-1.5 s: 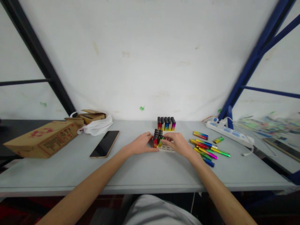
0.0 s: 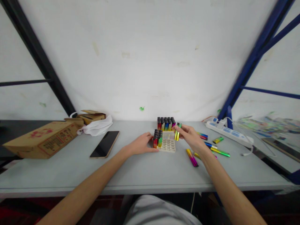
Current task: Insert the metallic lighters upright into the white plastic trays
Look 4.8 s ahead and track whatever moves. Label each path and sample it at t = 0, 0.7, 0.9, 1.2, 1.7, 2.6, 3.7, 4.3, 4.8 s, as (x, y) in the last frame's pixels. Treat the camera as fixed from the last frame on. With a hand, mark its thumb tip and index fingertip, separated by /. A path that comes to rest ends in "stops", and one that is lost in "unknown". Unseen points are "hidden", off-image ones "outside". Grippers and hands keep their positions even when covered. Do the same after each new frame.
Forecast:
green and gold lighter: (178, 133) (177, 134) (177, 134) (175, 133) (174, 134) (174, 134) (160, 143) stops
red and gold lighter: (201, 145) (201, 145) (201, 145) (201, 145) (201, 145) (201, 145) (201, 145) (201, 145) (198, 136)
right hand: (174, 127)/(173, 132) (170, 131)/(175, 139) (170, 132)/(174, 139) (168, 131)/(173, 139) (166, 131)/(175, 141) (168, 131)/(173, 138) (158, 143)/(162, 146) (193, 141)/(193, 139) (192, 139)/(194, 140)

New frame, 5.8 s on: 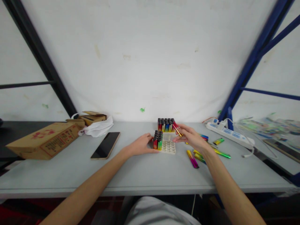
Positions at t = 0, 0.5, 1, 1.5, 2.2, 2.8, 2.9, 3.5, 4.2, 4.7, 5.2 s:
red and gold lighter: (177, 130) (176, 132) (178, 130) (179, 133) (178, 133) (176, 135) (176, 134) (169, 139) (166, 138) stops
silver and gold lighter: hidden hidden hidden hidden hidden hidden hidden (197, 144) (197, 144) (197, 144) (190, 143)
right hand: (177, 130)/(173, 126) (173, 132)/(172, 127) (171, 128)/(177, 137) (174, 132)/(178, 139) (171, 131)/(177, 139) (172, 134)/(175, 141) (171, 132)/(175, 139) (168, 134)/(171, 139) (167, 138)/(166, 139) (171, 138)/(169, 137) (190, 144)/(187, 141)

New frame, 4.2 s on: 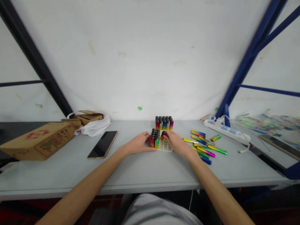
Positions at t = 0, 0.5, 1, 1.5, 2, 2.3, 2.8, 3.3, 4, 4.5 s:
silver and gold lighter: (190, 141) (190, 141) (187, 140) (181, 128) (172, 129) stops
right hand: (164, 136)/(163, 137) (169, 136)/(167, 135) (187, 141)/(184, 139) (178, 125)/(181, 128) (173, 127)/(172, 123) (169, 127)/(170, 130) (170, 130)/(175, 138) (170, 131)/(175, 138) (170, 132)/(175, 138) (169, 129)/(174, 137)

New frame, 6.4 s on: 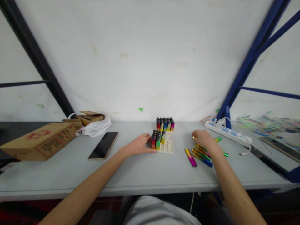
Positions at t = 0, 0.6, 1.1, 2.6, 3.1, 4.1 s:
blue and gold lighter: hidden (180, 127) (173, 131) (174, 136) stops

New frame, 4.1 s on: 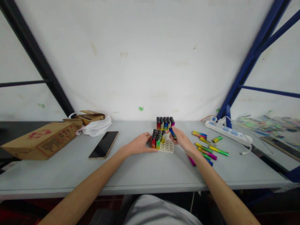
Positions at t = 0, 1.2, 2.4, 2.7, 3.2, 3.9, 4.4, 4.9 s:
blue and gold lighter: (173, 134) (164, 140) stops
green and gold lighter: (217, 139) (217, 139) (217, 139) (217, 139) (217, 139) (204, 136) (199, 138) (191, 134)
magenta and gold lighter: (193, 162) (193, 162) (193, 162) (193, 162) (193, 162) (193, 162) (193, 162) (182, 153)
blue and gold lighter: (200, 133) (200, 133) (200, 133) (200, 133) (195, 134) (190, 134) (185, 138) (182, 135)
red and gold lighter: (199, 136) (199, 136) (199, 136) (199, 136) (195, 137) (191, 138) (187, 141) (181, 137)
green and gold lighter: (221, 152) (221, 152) (221, 152) (221, 152) hidden hidden hidden (210, 145)
right hand: (171, 125)/(168, 134) (163, 137)/(167, 139) (162, 139)/(166, 142) (163, 140)/(167, 143) (190, 127)/(190, 128) (188, 138)/(189, 134) (199, 156)/(199, 138) (183, 147)/(183, 136)

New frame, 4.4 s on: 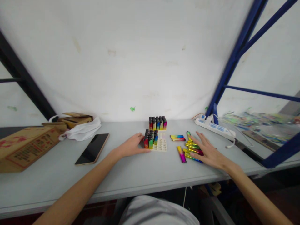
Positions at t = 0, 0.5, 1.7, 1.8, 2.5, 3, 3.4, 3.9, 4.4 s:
green and gold lighter: (189, 136) (182, 133) (172, 128) (171, 130) (170, 132) (167, 134) (166, 133) (160, 143) (156, 142)
magenta and gold lighter: (181, 154) (174, 152) stops
red and gold lighter: (179, 139) (173, 136) hidden hidden hidden hidden hidden hidden hidden
magenta and gold lighter: (197, 151) hidden (191, 146) stops
blue and gold lighter: (195, 159) hidden (179, 149) (179, 149) hidden hidden hidden hidden hidden
right hand: (190, 153)/(189, 136) (176, 146)/(175, 135) (165, 125)/(171, 133) (165, 127)/(172, 135) (164, 129)/(168, 138) (163, 134)/(166, 139) (161, 133)/(164, 137) (158, 136)/(163, 142) (156, 142)/(161, 146)

